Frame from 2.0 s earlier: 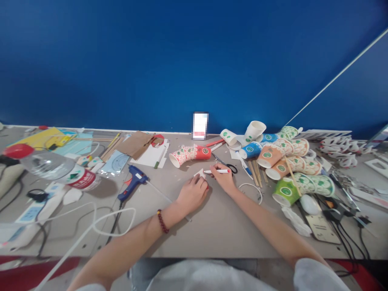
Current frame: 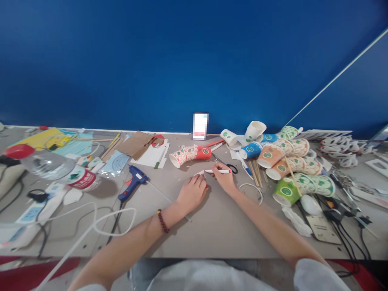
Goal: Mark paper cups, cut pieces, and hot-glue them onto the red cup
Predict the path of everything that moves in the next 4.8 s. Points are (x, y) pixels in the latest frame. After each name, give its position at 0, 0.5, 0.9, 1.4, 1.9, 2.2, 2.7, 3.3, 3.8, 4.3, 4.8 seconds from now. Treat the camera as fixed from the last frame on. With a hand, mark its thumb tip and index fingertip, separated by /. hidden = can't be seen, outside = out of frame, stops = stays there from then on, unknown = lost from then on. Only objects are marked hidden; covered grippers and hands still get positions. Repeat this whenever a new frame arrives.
left hand: (207, 188)/(207, 181) (206, 187)/(205, 185) (206, 187)/(206, 184) (206, 188)/(205, 188) (206, 188)/(204, 188) (205, 189)/(202, 191) stops

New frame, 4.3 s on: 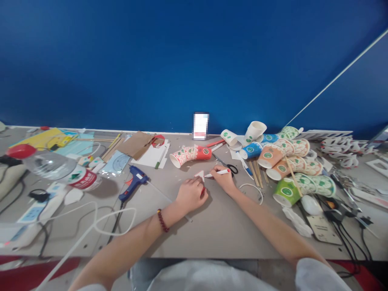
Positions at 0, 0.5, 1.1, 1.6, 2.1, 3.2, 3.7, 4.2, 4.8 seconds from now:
right hand: (211, 170)/(214, 176) (211, 171)/(214, 177) (211, 172)/(214, 178) (211, 172)/(216, 179) (213, 167)/(215, 175) (209, 168)/(211, 175) (211, 169)/(212, 175) (210, 169)/(208, 171) (208, 170)/(207, 169)

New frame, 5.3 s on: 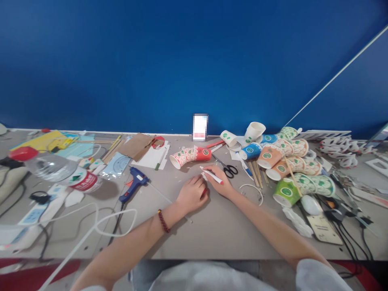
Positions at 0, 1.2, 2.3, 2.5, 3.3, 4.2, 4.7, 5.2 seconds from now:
right hand: (207, 174)/(203, 169) (208, 173)/(206, 172) (208, 172)/(205, 171) (208, 172)/(205, 170) (208, 174)/(206, 175) stops

